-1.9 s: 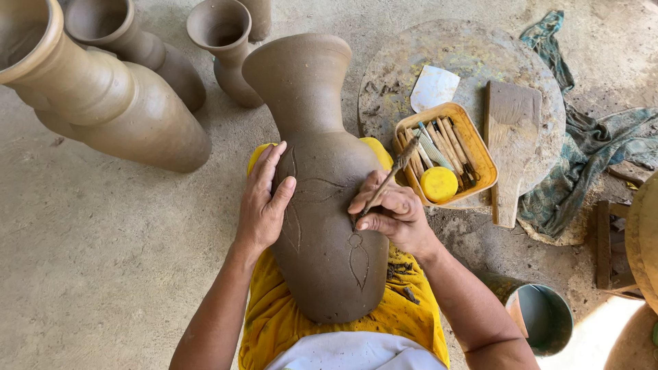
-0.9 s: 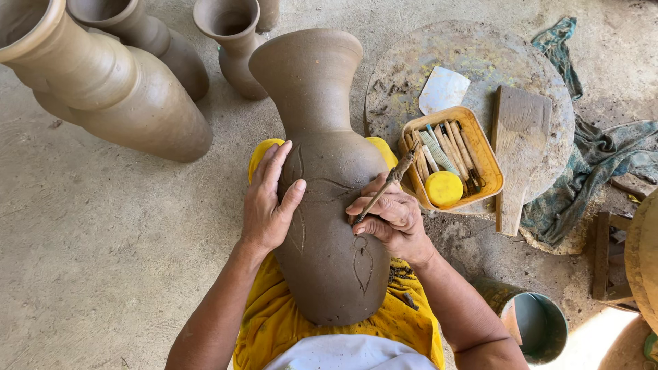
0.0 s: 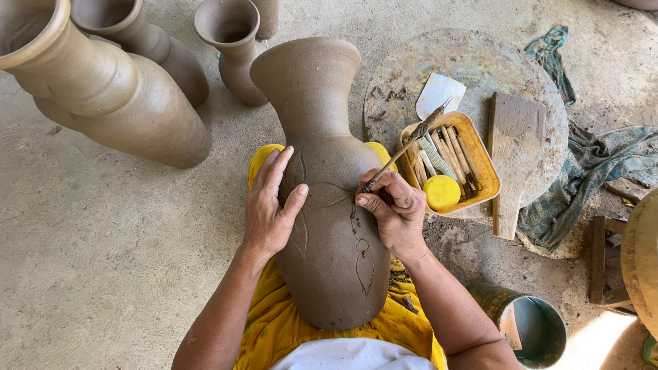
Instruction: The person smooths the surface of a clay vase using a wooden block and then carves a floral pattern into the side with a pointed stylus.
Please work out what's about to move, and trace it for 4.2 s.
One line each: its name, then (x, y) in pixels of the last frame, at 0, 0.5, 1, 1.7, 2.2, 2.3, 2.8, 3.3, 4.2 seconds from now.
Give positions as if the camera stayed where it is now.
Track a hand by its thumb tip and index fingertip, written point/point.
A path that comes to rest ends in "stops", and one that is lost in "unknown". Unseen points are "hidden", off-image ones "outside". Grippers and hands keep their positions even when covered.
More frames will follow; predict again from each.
pointed wooden carving stylus: (401, 152) (409, 138) (416, 187) (426, 191) (416, 155) (410, 148) (448, 145) (453, 189) (440, 237)
left hand: (306, 187)/(287, 149) (307, 187)/(288, 150) (303, 182)/(284, 146) (305, 183)/(286, 147) (304, 183)/(286, 147) (305, 183)/(286, 147) (311, 183)/(288, 148) (369, 250)/(368, 227) (327, 211)/(309, 165)
right hand: (355, 198)/(366, 190) (362, 177)/(372, 165) (370, 227)/(375, 216) (375, 226)/(385, 211) (374, 203)/(378, 184) (371, 195)/(377, 180) (388, 156)/(395, 150) (389, 198)/(393, 189) (376, 212)/(392, 216)

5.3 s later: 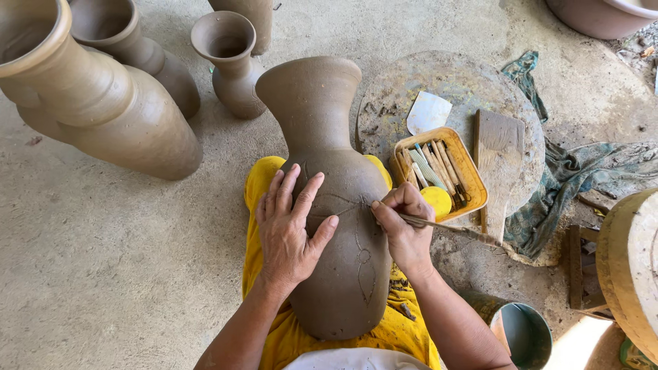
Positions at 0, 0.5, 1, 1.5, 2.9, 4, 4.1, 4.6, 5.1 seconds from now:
clay vase with carved flower pattern: (331, 201) (327, 201) (327, 196) (331, 193) (333, 190) (335, 185) stops
pointed wooden carving stylus: (424, 222) (427, 256) (448, 281) (432, 301) (438, 248) (435, 240) (436, 240) (440, 248) (438, 249)
left hand: (338, 218)/(317, 175) (337, 219)/(317, 176) (386, 329)/(386, 306) (330, 231)/(304, 184) (321, 202)/(299, 159) stops
right hand: (377, 202)/(388, 212) (369, 229)/(386, 239) (389, 250)/(404, 253) (378, 262)/(389, 267) (377, 255)/(390, 244) (378, 247)/(392, 236) (380, 246)/(394, 238) (389, 244)/(403, 241) (391, 243)/(404, 240)

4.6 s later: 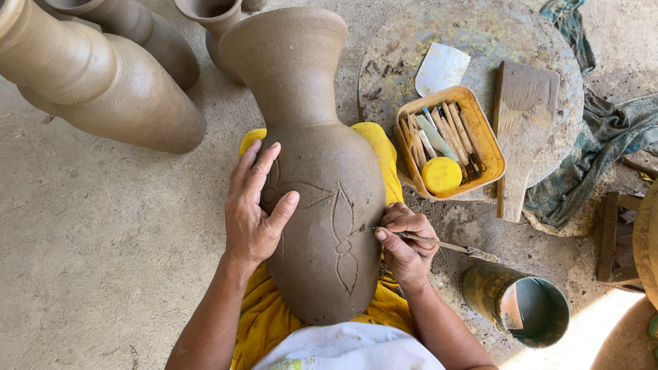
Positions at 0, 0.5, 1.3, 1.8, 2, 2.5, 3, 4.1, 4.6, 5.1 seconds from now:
clay vase with carved flower pattern: (314, 173) (314, 172) (314, 174) (315, 173) (316, 170) (313, 172) (312, 173) (313, 177) (312, 181) (304, 192)
pointed wooden carving stylus: (434, 242) (434, 241) (450, 252) (431, 268) (431, 266) (437, 236) (461, 220) (445, 271) (445, 240) (430, 257)
left hand: (298, 196)/(273, 149) (297, 196)/(273, 149) (294, 190)/(271, 144) (297, 192)/(273, 145) (296, 193)/(273, 145) (296, 193)/(273, 148) (375, 257)/(352, 193) (300, 241)/(266, 172) (309, 241)/(270, 178) (372, 313)/(370, 282)
right hand: (377, 236)/(392, 233) (382, 234)/(395, 230) (398, 243)/(412, 242) (364, 255)/(378, 252) (364, 254)/(380, 251) (381, 235)/(397, 233) (433, 205)/(440, 210) (373, 253)/(384, 248) (401, 228)/(407, 228) (398, 256)/(407, 256)

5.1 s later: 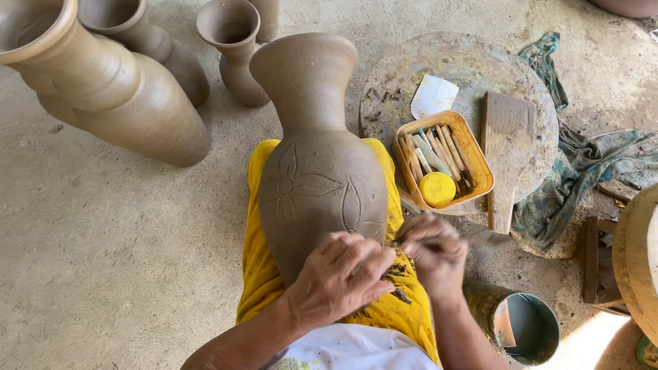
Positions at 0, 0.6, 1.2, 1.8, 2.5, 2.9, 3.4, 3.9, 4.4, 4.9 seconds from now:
clay vase with carved flower pattern: (320, 180) (317, 180) (297, 181) (255, 200) (300, 233) (296, 219) stops
pointed wooden carving stylus: (430, 244) (426, 249) (406, 272) (422, 171) (415, 147) (463, 181) (392, 287) (393, 284) (386, 287) (387, 289)
left hand: (379, 290)/(377, 261) (258, 133)/(268, 125) (252, 144)/(257, 124) (181, 228)/(210, 203) (306, 304)/(293, 289) (356, 275)/(307, 228) (356, 271)/(309, 225) (355, 271)/(308, 227) (355, 270)/(309, 229) (357, 266)/(306, 223)
right hand: (400, 244)/(409, 243) (413, 217)/(401, 201) (394, 251)/(377, 228) (393, 161)/(383, 166) (379, 165)/(376, 148) (455, 160)/(447, 134) (368, 252)/(373, 240) (360, 238)/(373, 244) (359, 237)/(369, 245) (359, 242)/(371, 252)

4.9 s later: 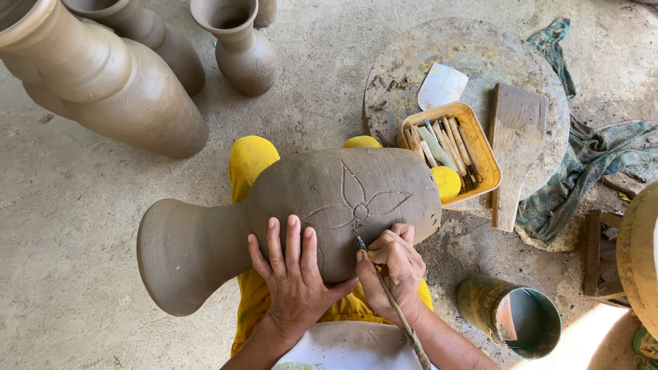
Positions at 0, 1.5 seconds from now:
pointed wooden carving stylus: (393, 301) (427, 278)
right hand: (363, 250)/(376, 262) (383, 231)/(396, 238)

